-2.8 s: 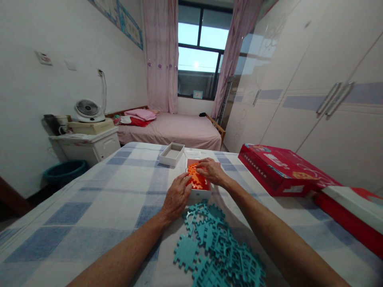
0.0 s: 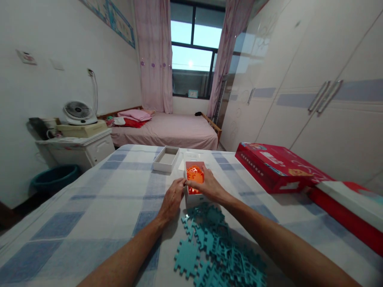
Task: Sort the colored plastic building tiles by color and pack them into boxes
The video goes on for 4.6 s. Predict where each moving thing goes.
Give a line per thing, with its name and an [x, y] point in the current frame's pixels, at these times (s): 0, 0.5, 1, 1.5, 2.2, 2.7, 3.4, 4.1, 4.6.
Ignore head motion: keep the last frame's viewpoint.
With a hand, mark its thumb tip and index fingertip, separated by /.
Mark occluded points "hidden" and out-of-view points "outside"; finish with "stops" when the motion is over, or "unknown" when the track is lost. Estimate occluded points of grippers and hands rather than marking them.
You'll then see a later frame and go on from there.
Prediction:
white box of orange tiles: [201, 180] [209, 180] [321, 227] [351, 237] [361, 241] stops
printed white packet: [194, 156] [194, 156] [194, 156] [194, 156] [194, 156] [189, 161] [203, 151] [372, 231] [347, 230]
left hand: [181, 183]/[190, 180] [183, 182]/[187, 182] [184, 182]/[186, 184] [186, 185]/[187, 185] [185, 183]/[188, 184] [182, 181]/[188, 183] [185, 182]/[188, 184] [189, 184]/[188, 186] [189, 185]/[188, 186]

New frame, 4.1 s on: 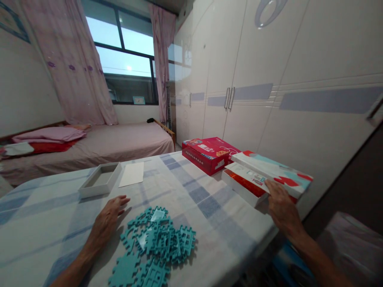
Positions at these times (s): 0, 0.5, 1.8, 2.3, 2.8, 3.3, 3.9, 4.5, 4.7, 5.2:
printed white packet: [250, 176] [244, 181] [225, 206] [225, 206] [225, 206] [225, 206] [225, 205] [227, 209] [241, 197] [248, 183]
right hand: [271, 195]/[263, 178] [258, 199]/[253, 187] [243, 175]/[239, 171] [239, 173]/[235, 171] [236, 172]/[231, 171] [236, 173]/[228, 172] [238, 220]/[240, 203] [245, 220]/[245, 206] [262, 199]/[260, 192] [261, 185]/[265, 179]

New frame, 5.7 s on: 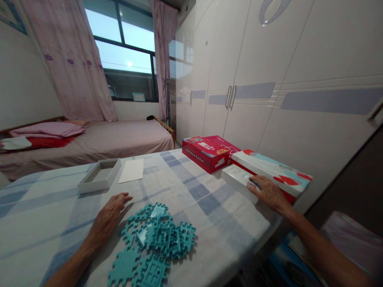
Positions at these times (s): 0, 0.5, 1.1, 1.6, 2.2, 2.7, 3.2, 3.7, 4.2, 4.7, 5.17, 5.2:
shallow white box lid: [100, 175] [100, 175] [100, 175] [97, 175] [145, 160] [229, 193] [228, 188] [225, 190] stops
handful of teal tiles: hidden hidden hidden hidden hidden hidden hidden [171, 238] [156, 231] [164, 214] [213, 170] [218, 168]
left hand: [124, 196]/[130, 198] [124, 197]/[131, 199] [124, 196]/[133, 198] [91, 196]/[107, 191] [96, 197]/[103, 193] [101, 195]/[107, 195] [102, 194]/[108, 194] [113, 194]/[123, 194] [124, 198]/[134, 201] [129, 201]/[140, 203] stops
right hand: [250, 185]/[249, 180] [245, 186]/[243, 178] [218, 182]/[217, 173] [106, 187]/[95, 178] [164, 170]/[160, 167] [254, 206]/[248, 203] [248, 202]/[242, 199] [215, 226]/[212, 200] [147, 272]/[141, 231] [171, 215]/[155, 203] [210, 167]/[210, 155] [215, 165]/[214, 152]

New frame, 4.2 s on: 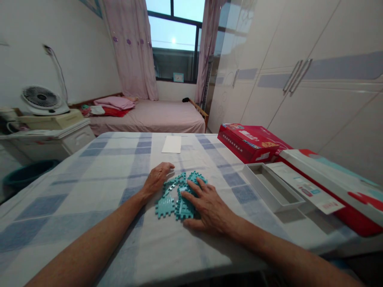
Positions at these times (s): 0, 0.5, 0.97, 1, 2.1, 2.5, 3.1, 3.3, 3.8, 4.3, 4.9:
handful of teal tiles: [191, 199] [200, 188] [260, 162] [268, 160] [265, 180] [265, 180] [265, 180] [265, 180] hidden hidden hidden
handful of teal tiles: hidden [205, 173] [205, 173] [205, 173] [203, 174] [210, 169] [192, 178] [198, 176] [267, 176] hidden hidden
left hand: [169, 165]/[175, 169] [173, 168]/[179, 173] [173, 167]/[179, 173] [173, 167]/[179, 173] [175, 167]/[180, 173] stops
right hand: [184, 227]/[181, 194] [206, 191]/[194, 176] [258, 157]/[258, 144] [265, 156]/[265, 142] [198, 187]/[202, 165] [204, 168]/[208, 170] [188, 183]/[191, 178] [192, 178]/[195, 171] [269, 171]/[267, 169] [258, 171]/[251, 168] [232, 181]/[226, 179]

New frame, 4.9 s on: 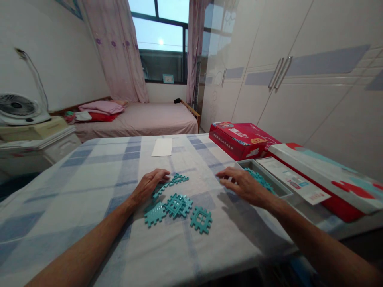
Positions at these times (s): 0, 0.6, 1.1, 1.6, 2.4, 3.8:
handful of teal tiles: [178, 206] [178, 206] [175, 206] [200, 185] [254, 173] hidden
handful of teal tiles: [171, 183] [171, 183] [171, 183] [171, 183] [171, 183] [161, 194]
left hand: [164, 171]/[170, 175] [164, 170]/[170, 175] [163, 170]/[170, 175] [163, 170]/[169, 175] [164, 170]/[170, 175] [143, 162]/[156, 166]
right hand: [221, 181]/[216, 179] [200, 221]/[199, 215] [179, 206]/[175, 196] [203, 187]/[199, 177] [254, 170]/[249, 167] [165, 195]/[158, 189]

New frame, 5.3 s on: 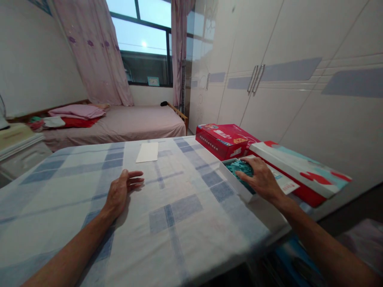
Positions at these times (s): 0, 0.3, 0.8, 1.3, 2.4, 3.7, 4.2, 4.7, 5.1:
printed white packet: [277, 176] [277, 176] [267, 168] stops
right hand: [237, 171]/[239, 160] [253, 170]/[252, 167] [264, 165]/[255, 163] [264, 183]/[262, 179] [244, 174]/[240, 172] [243, 166]/[238, 166] [239, 163]/[232, 162] [243, 164]/[237, 164] [247, 172]/[242, 172]

